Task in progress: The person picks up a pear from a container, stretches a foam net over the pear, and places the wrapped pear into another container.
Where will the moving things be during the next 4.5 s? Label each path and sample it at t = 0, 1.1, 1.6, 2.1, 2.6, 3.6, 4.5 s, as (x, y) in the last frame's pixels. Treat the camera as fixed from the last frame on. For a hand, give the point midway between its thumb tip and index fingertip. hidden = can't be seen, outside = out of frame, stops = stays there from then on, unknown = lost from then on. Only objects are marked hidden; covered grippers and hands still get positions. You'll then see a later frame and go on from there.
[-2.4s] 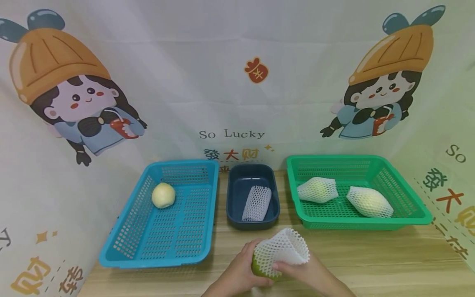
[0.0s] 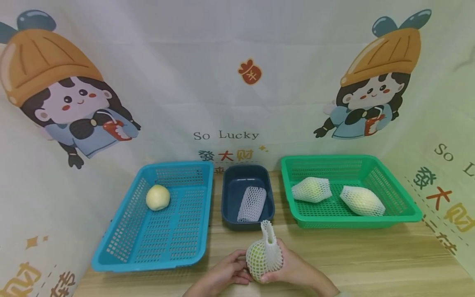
green pear: (262, 260) (262, 256) (262, 254) (265, 250) (254, 260) (256, 270) (260, 252)
white foam net: (265, 253) (263, 249) (263, 251) (265, 248) (251, 271) (258, 274) (269, 250)
left hand: (244, 252) (241, 239) (240, 246) (242, 243) (238, 234) (245, 248) (239, 236)
right hand: (257, 251) (267, 238) (265, 242) (270, 239) (265, 249) (265, 244) (269, 248)

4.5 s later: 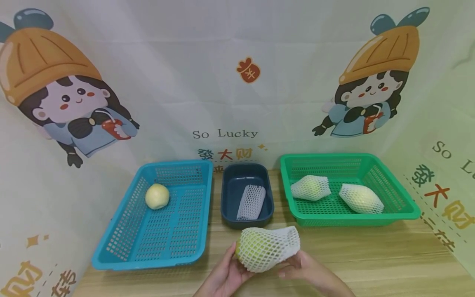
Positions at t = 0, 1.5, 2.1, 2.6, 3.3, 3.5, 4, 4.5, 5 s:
green pear: (260, 250) (270, 252) (272, 245) (274, 245) (277, 248) (277, 249) (281, 252) (276, 255) (263, 242)
white foam net: (268, 248) (291, 252) (292, 248) (291, 248) (292, 253) (292, 253) (291, 254) (276, 255) (263, 239)
left hand: (238, 234) (244, 239) (256, 249) (258, 249) (258, 252) (257, 250) (252, 247) (248, 244) (238, 240)
right hand: (268, 246) (268, 237) (269, 230) (276, 233) (275, 229) (275, 226) (274, 232) (261, 239) (269, 227)

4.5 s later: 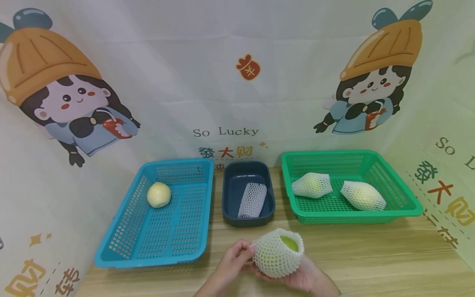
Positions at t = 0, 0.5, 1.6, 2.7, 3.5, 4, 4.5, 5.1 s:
green pear: (278, 253) (264, 240) (259, 236) (256, 241) (264, 247) (261, 255) stops
white foam net: (278, 253) (264, 236) (259, 236) (258, 241) (264, 247) (261, 255) stops
left hand: (249, 242) (239, 238) (239, 235) (244, 236) (235, 239) (235, 250) stops
right hand: (262, 237) (270, 225) (270, 233) (270, 230) (276, 234) (273, 242) (272, 249) (276, 241)

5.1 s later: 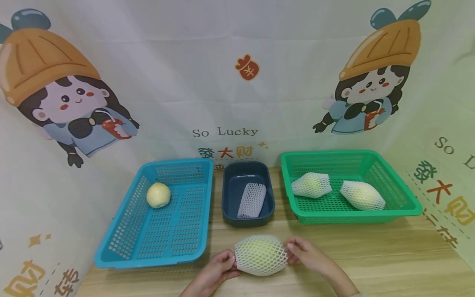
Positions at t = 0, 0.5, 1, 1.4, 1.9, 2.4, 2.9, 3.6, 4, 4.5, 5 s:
green pear: (260, 255) (260, 256) (261, 258) (261, 258) (260, 257) (259, 256) (259, 253) (260, 250) (263, 245) (272, 219) (297, 191)
white foam net: (260, 255) (260, 256) (261, 257) (261, 258) (260, 257) (259, 256) (259, 253) (260, 250) (263, 245) (273, 220) (299, 191)
left hand: (232, 250) (230, 252) (232, 253) (232, 254) (231, 254) (231, 252) (227, 254) (194, 250) stops
right hand: (276, 241) (264, 230) (268, 230) (270, 231) (251, 237) (249, 251) (249, 247) (251, 241) (254, 236) (264, 212) (286, 184)

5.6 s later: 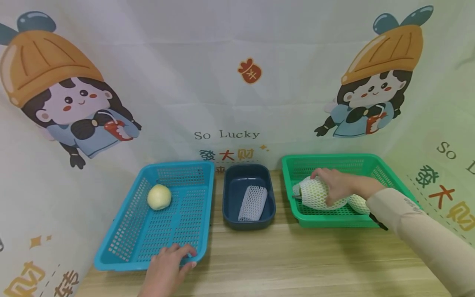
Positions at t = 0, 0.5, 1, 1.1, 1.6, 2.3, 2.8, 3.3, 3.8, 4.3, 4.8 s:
green pear: (321, 194) (325, 195) (332, 205) stops
white foam net: (323, 194) (327, 196) (334, 205) stops
left hand: (193, 253) (193, 254) (193, 254) (193, 254) (194, 254) (193, 254) (193, 253) (193, 254) (192, 238) (171, 183) (162, 171)
right hand: (308, 188) (312, 189) (313, 194) (313, 194) (310, 194) (294, 202) (296, 212) stops

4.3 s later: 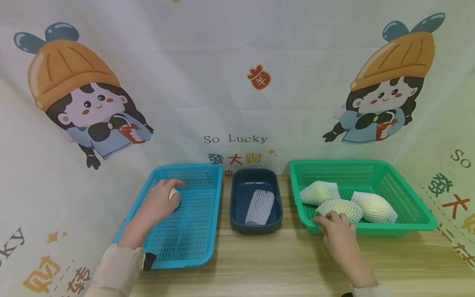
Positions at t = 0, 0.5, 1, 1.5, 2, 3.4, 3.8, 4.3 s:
pale yellow pear: (169, 199) (169, 199) (170, 197) (170, 201) (171, 205) (172, 213) (173, 215) (187, 197)
left hand: (180, 185) (172, 173) (176, 187) (174, 193) (177, 195) (178, 203) (180, 204) (194, 188)

